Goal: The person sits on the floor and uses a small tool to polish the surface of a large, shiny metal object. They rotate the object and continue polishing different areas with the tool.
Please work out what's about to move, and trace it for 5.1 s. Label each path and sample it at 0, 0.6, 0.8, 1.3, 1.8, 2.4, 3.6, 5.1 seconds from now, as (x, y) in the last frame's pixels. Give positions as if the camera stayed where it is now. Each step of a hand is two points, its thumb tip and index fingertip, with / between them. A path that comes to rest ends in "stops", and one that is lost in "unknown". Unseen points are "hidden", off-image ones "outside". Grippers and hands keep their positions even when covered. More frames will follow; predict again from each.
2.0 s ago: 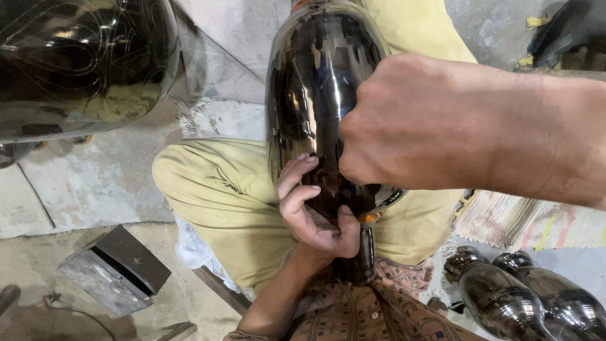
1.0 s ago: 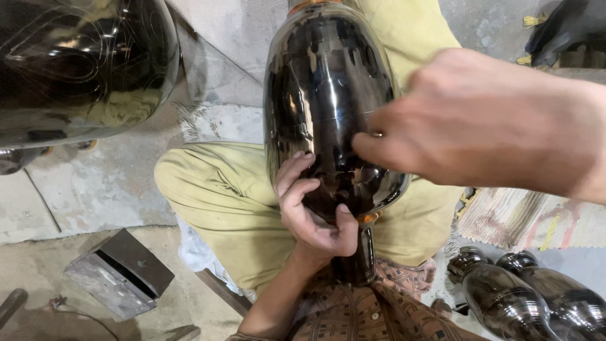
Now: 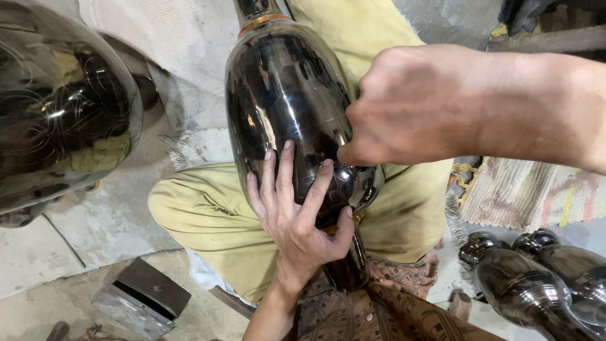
dark metal two-pronged divider tool: hidden hidden hidden hidden (399, 87) (376, 154) (404, 166) (364, 156)
left hand: (345, 207)/(329, 159) (345, 205)/(331, 160) (345, 206)/(331, 160) (345, 206)/(331, 160) (255, 164)/(228, 128) (240, 166)/(260, 153) (356, 209)/(353, 171) (322, 223)/(310, 208)
right hand: (381, 117)/(379, 130) (389, 124)/(364, 134) (383, 130)/(365, 137) (380, 130)/(370, 136) (382, 102)/(387, 100) (367, 156)/(364, 145) (401, 182)/(397, 144) (377, 165)/(351, 136)

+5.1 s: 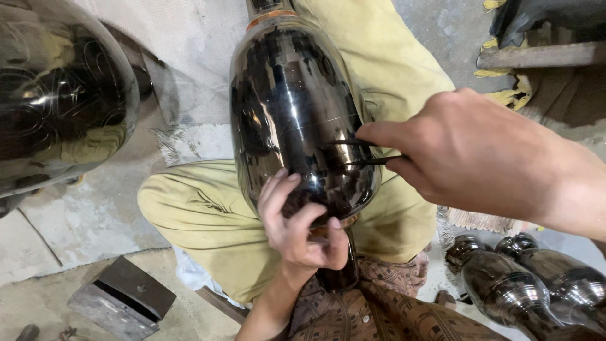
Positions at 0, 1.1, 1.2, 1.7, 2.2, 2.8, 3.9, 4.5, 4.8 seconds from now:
glossy black vase with orange rings: (302, 121) (293, 131) (294, 132) (293, 132) (300, 125) (314, 117) (312, 120) stops
dark metal two-pronged divider tool: (379, 152) (357, 166) (358, 168) (356, 178) (381, 177) hidden hidden (400, 112) (392, 157)
left hand: (334, 218)/(322, 203) (319, 217)/(291, 210) (318, 216)/(292, 210) (319, 217)/(293, 200) (344, 214)/(332, 166) (349, 213)/(343, 164) (347, 213)/(337, 167) (254, 165)/(228, 122) (237, 160)/(263, 147)
right hand: (392, 160)/(366, 132) (386, 180)/(387, 177) (384, 183)/(378, 169) (387, 198)/(373, 172) (391, 177)/(378, 154) (428, 137)/(377, 141) (413, 138)/(376, 137) (392, 128)/(384, 119) (386, 168)/(374, 142)

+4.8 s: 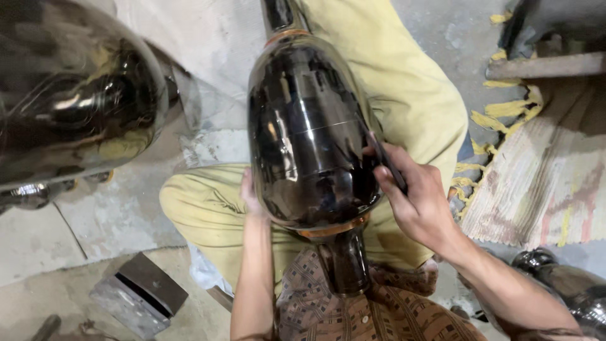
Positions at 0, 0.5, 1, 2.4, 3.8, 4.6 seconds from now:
glossy black vase with orange rings: (313, 133) (312, 132) (308, 135) (307, 133) (299, 134) (299, 135)
dark metal two-pronged divider tool: (388, 163) (427, 162) (413, 167) (407, 162) (357, 168) (368, 169)
left hand: (246, 167)/(271, 156) (269, 192)/(258, 163) (370, 212)/(360, 174) (370, 208)/(362, 174) (316, 218)/(291, 199) (326, 211)/(303, 176)
right hand: (382, 173)/(371, 149) (420, 170)/(414, 154) (412, 183)/(407, 147) (408, 182)/(398, 145) (389, 181)/(365, 160) (379, 202)/(375, 175)

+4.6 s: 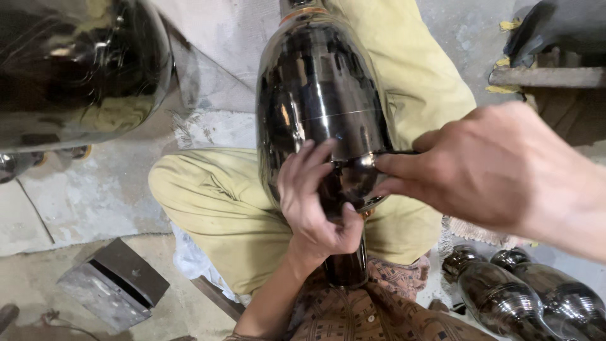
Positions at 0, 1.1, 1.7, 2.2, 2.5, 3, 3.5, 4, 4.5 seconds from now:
glossy black vase with orange rings: (324, 116) (343, 109) (341, 109) (339, 111) (332, 120) (320, 119) (319, 119) (325, 112) (323, 112)
dark metal two-pronged divider tool: (394, 156) hidden hidden hidden (423, 116) (402, 129) (438, 153) (449, 150) (444, 148)
left hand: (347, 199)/(328, 160) (367, 201)/(365, 149) (365, 199)/(364, 148) (368, 195)/(357, 151) (294, 163)/(258, 123) (245, 166)/(251, 136) (258, 172)/(243, 138) (386, 195)/(384, 164) (385, 196)/(385, 164)
right hand: (406, 191)/(398, 163) (435, 126)/(399, 132) (425, 122)/(393, 128) (432, 127)/(408, 128) (398, 131)/(395, 106) (400, 146)/(390, 124) (434, 163)/(428, 149) (441, 167)/(444, 128) (439, 164)/(439, 126)

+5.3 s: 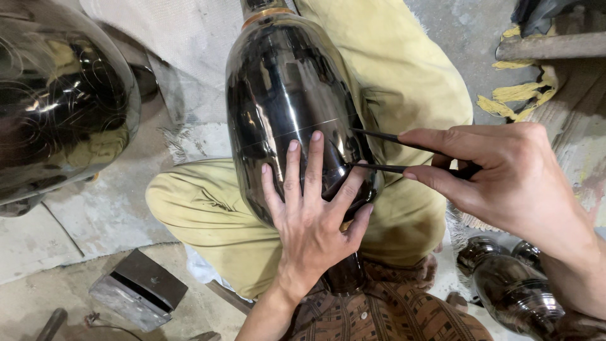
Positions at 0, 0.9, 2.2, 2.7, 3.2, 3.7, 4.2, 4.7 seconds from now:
glossy black vase with orange rings: (299, 121) (291, 126) (295, 128) (307, 118) (310, 120) (310, 121) (321, 122) (287, 121)
dark metal two-pronged divider tool: (417, 156) (362, 170) (380, 176) hidden hidden hidden (425, 122) (370, 114)
left hand: (368, 204)/(365, 166) (315, 220)/(285, 206) (345, 216)/(325, 163) (344, 212)/(336, 164) (344, 213)/(334, 166) (345, 212)/(334, 166) (324, 196)/(281, 155) (264, 175)/(210, 136)
right hand: (414, 174)/(411, 133) (398, 174)/(351, 149) (387, 205)/(383, 179) (406, 142)/(380, 140) (402, 142)/(373, 144) (401, 146)/(378, 148) (406, 153)/(403, 100) (363, 127)/(359, 125)

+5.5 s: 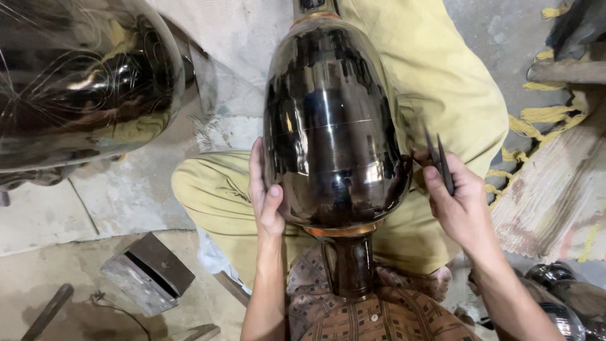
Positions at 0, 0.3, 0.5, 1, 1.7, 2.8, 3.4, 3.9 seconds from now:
glossy black vase with orange rings: (334, 125) (334, 127) (336, 126) (344, 124) (343, 126) (331, 129) (342, 129) (347, 119)
dark metal two-pronged divider tool: (440, 163) (460, 169) (479, 173) (472, 168) (470, 169) (395, 176) (531, 155) (485, 195)
left hand: (277, 188)/(258, 140) (286, 184)/(260, 143) (308, 186)/(284, 150) (405, 209)/(407, 175) (403, 212)/(407, 178) (344, 218)/(328, 203) (347, 224)/(324, 204) (364, 242)/(305, 212)
right hand: (427, 169)/(417, 157) (449, 180)/(441, 172) (470, 188)/(487, 147) (461, 188)/(472, 147) (458, 188)/(470, 149) (426, 197)/(388, 163) (512, 162)/(530, 137) (476, 205)/(479, 199)

